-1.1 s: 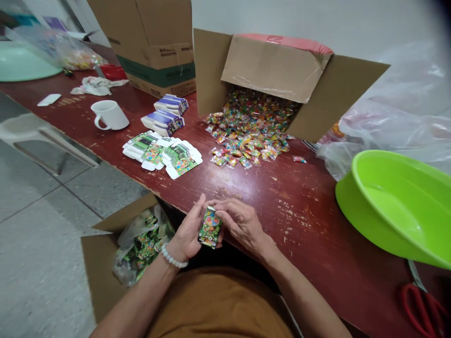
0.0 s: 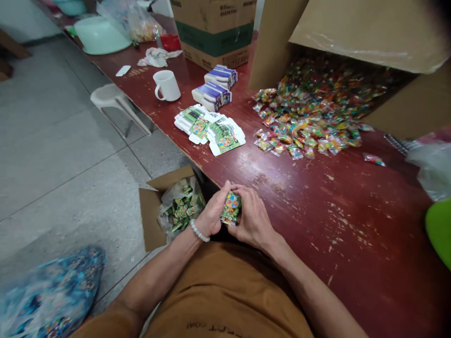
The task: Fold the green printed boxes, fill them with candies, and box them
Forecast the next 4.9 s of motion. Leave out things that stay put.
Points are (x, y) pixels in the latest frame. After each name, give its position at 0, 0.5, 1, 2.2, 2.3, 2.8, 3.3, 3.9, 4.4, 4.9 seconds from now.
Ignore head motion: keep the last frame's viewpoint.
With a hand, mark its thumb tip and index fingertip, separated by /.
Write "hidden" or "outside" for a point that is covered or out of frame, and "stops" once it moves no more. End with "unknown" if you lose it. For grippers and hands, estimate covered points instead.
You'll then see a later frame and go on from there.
green printed candy box: (225, 136) (225, 136) (224, 133) (248, 202) (251, 198) (258, 186) (258, 200) (253, 200) (256, 197) (254, 183)
left hand: (233, 180)/(245, 188) (187, 161)/(185, 155) (229, 140)/(222, 135) (253, 209)/(260, 218) (256, 209)/(260, 216) (270, 197)/(266, 190) (264, 188)/(261, 179) (254, 173)/(270, 188) (258, 174)/(271, 182) (265, 170)/(260, 166)
right hand: (231, 219)/(230, 192) (246, 194)/(247, 181) (249, 191)/(245, 188) (257, 183)/(254, 169) (257, 186)/(260, 163) (266, 181)/(263, 181) (273, 182)/(269, 187) (267, 186)/(263, 190) (267, 177)/(265, 184) (272, 157)/(267, 157)

